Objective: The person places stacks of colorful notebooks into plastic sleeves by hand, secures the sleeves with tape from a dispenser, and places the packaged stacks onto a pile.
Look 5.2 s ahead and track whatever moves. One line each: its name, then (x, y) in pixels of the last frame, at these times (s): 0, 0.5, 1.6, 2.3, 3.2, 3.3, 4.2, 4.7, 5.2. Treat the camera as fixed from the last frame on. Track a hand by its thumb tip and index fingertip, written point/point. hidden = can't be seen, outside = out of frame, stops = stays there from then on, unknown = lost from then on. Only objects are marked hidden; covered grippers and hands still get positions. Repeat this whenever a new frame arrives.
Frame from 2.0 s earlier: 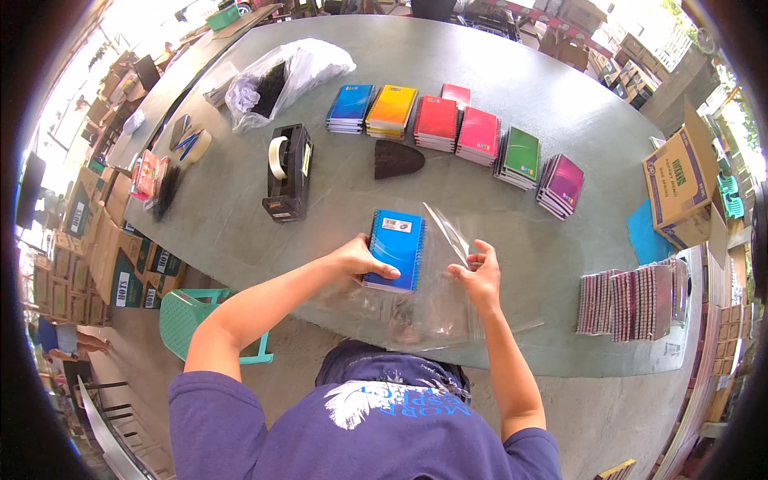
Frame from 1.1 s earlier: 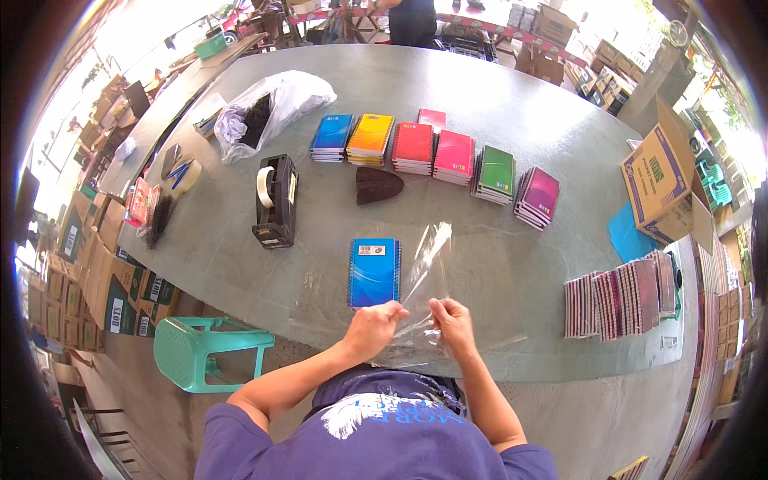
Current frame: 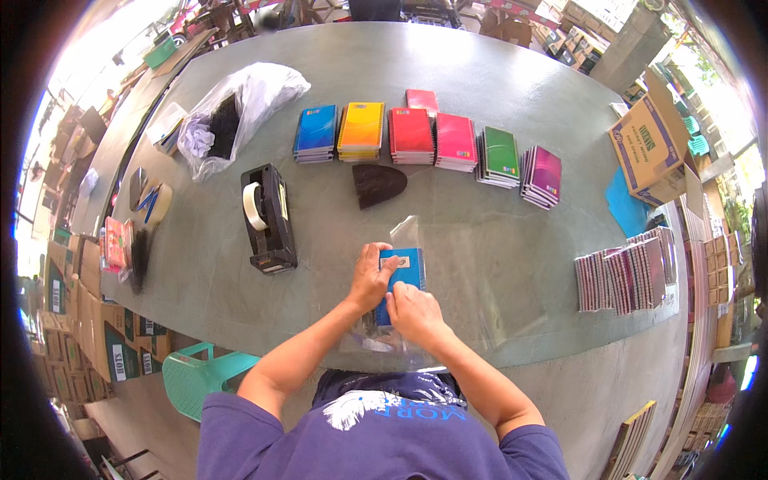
clear plastic wrapping sheet: (400, 290) (391, 286) (393, 285) (398, 284) (409, 278) (407, 278) (407, 276) (399, 282) (400, 285)
left hand: (393, 261)/(386, 245) (410, 241)/(417, 236) (364, 292)/(357, 299) (401, 298)/(389, 295) (264, 241)/(267, 248) (274, 262)/(279, 270) (401, 287)/(376, 250) (399, 311)/(381, 264) (381, 315)/(365, 286)
right hand: (392, 298)/(397, 295) (393, 301)/(397, 269) (401, 314)/(394, 265) (401, 235)/(393, 194) (414, 277)/(419, 273) (412, 282)/(420, 276) (416, 281)/(436, 252) (389, 314)/(404, 264) (400, 327)/(421, 292)

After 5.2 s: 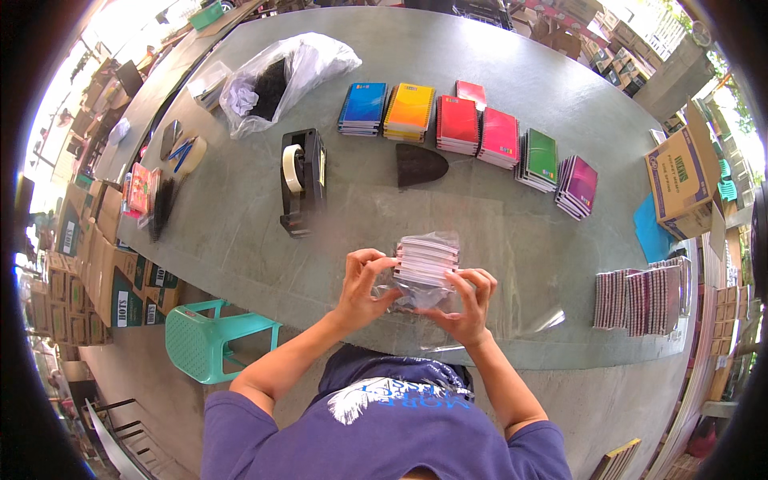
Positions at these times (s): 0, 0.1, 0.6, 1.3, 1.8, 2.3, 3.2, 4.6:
stack of spiral notebooks with blue cover: (426, 266) (426, 268) (428, 257) (417, 265) (428, 263) (425, 261) (424, 265) (438, 256)
clear plastic wrapping sheet: (426, 266) (426, 266) (428, 257) (417, 263) (428, 263) (425, 261) (424, 265) (438, 256)
left hand: (401, 294)/(392, 261) (403, 291)/(402, 265) (414, 263)/(409, 232) (397, 276)/(409, 259) (286, 200)/(290, 210) (275, 244)/(277, 249) (446, 328)/(435, 326) (432, 289)/(440, 233)
right hand: (419, 309)/(447, 275) (422, 303)/(435, 274) (430, 277)/(444, 236) (435, 284)/(425, 269) (440, 293)/(424, 279) (440, 289)/(425, 276) (415, 264)/(412, 201) (445, 282)/(454, 258)

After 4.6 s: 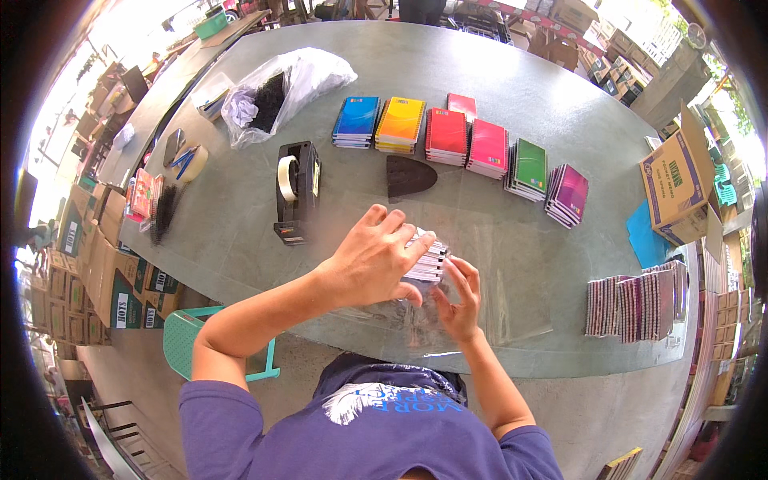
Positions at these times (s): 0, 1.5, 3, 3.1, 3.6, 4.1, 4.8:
stack of spiral notebooks with blue cover: (421, 263) (412, 268) (409, 264) (410, 262) (409, 258) (421, 259) (402, 264)
clear plastic wrapping sheet: (421, 263) (412, 273) (409, 264) (410, 262) (408, 256) (421, 256) (402, 264)
left hand: (415, 294)/(422, 240) (398, 263)/(402, 260) (396, 243)/(393, 212) (371, 271)/(382, 255) (407, 284)/(408, 227) (403, 263)/(406, 252) (393, 289)/(398, 278)
right hand: (430, 289)/(439, 265) (428, 293)/(407, 277) (418, 299)/(411, 277) (418, 299)/(411, 276) (411, 288)/(416, 272) (417, 271)/(417, 254) (413, 284)/(402, 255)

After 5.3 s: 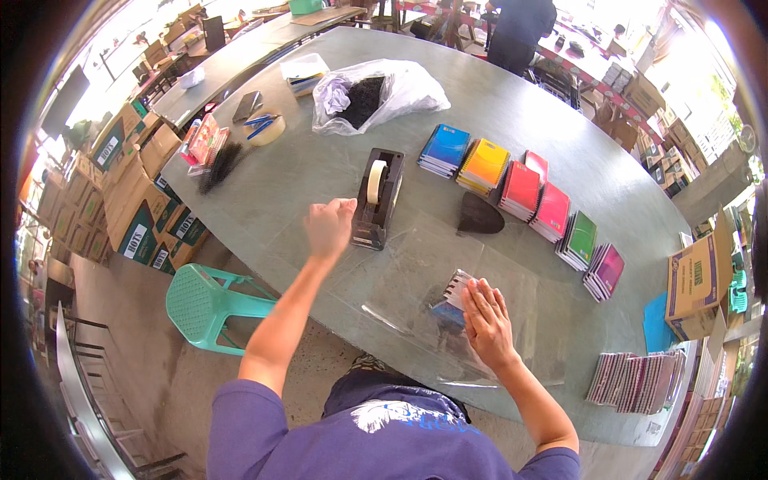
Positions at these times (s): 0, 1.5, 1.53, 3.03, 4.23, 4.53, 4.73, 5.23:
stack of spiral notebooks with blue cover: (460, 300) (467, 295) (465, 295) (547, 341) hidden hidden hidden hidden
clear plastic wrapping sheet: (460, 300) (467, 295) (465, 295) (547, 341) hidden hidden hidden hidden
stack of assorted colorful spiral notebooks: hidden hidden hidden hidden (445, 151) (444, 144) (511, 201) (513, 263)
left hand: (357, 204)/(348, 208) (358, 199)/(347, 212) (360, 200)/(350, 214) (521, 351)/(563, 327) (439, 149)/(424, 141) (442, 146)/(425, 133) (506, 184)/(490, 175) (513, 201)/(522, 199)
right hand: (467, 316)/(464, 291) (467, 294)/(476, 266) (466, 293)/(472, 269) (564, 343)/(562, 330) (591, 337)/(595, 329) (519, 239)/(523, 227) (526, 218)/(522, 213) (544, 257)/(523, 253)

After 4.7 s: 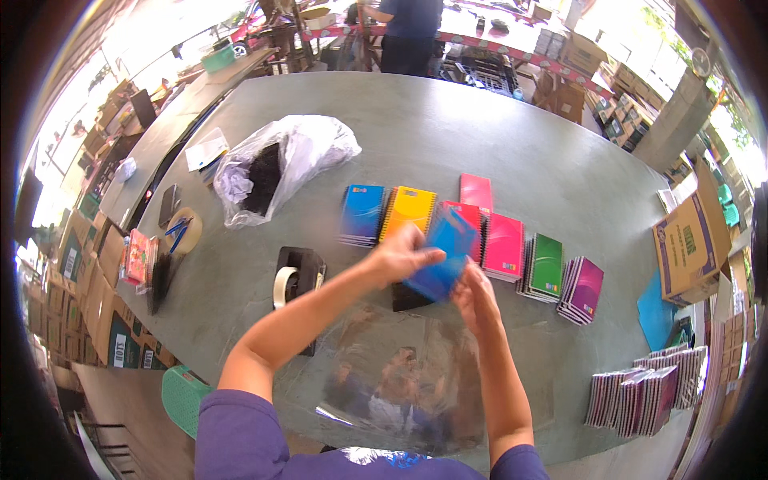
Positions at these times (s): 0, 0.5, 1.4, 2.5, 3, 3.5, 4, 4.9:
stack of assorted colorful spiral notebooks: (442, 254) (464, 319) (489, 336) (524, 381) (537, 383) (512, 373) (518, 391) (455, 421)
left hand: (429, 241)/(410, 232) (441, 260)/(452, 254) (443, 259)/(449, 248) (532, 291)/(542, 280) (569, 303)/(575, 295) (498, 271)/(508, 259) (548, 339)/(563, 348) (429, 439)/(444, 412)
right hand: (462, 275)/(458, 265) (497, 306)/(472, 305) (504, 335)/(490, 325) (547, 381)/(534, 369) (551, 387)/(541, 376) (540, 375)/(525, 363) (547, 387)/(530, 375) (489, 422)/(480, 371)

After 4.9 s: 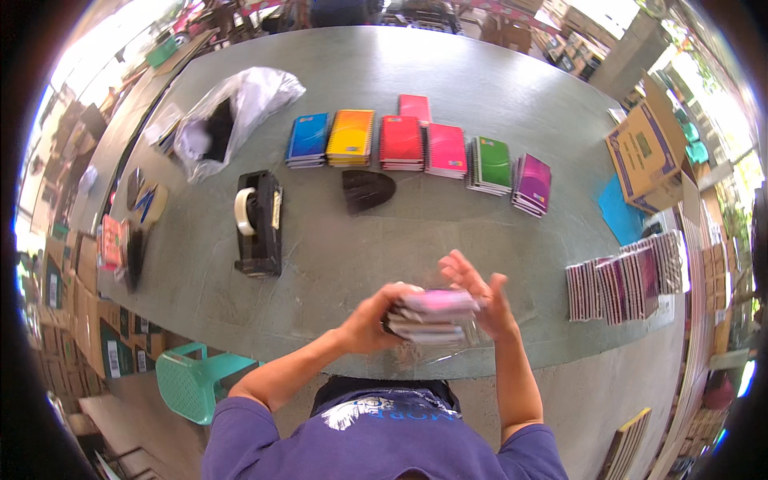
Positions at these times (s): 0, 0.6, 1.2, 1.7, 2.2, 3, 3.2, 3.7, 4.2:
stack of assorted colorful spiral notebooks: (432, 316) (389, 303) (393, 305) (394, 273) (385, 272) (382, 271) (382, 271) (380, 276) (384, 280)
clear plastic wrapping sheet: (402, 294) (402, 294) (402, 294) (402, 294) (402, 294) (406, 287) (402, 288) (385, 291) (384, 284)
left hand: (410, 340)/(417, 300) (388, 333)/(361, 270) (382, 324)/(375, 280) (388, 314)/(377, 268) (391, 307)/(386, 278) (388, 301)/(372, 284) (384, 286)/(361, 287) (364, 242)/(358, 228) (399, 228)/(398, 207)
right hand: (465, 305)/(449, 264) (381, 339)/(404, 276) (380, 327)/(407, 286) (388, 290)/(405, 269) (442, 277)/(442, 259) (428, 287)/(436, 298) (425, 286)/(435, 298) (392, 293)/(403, 297) (378, 302)/(386, 297)

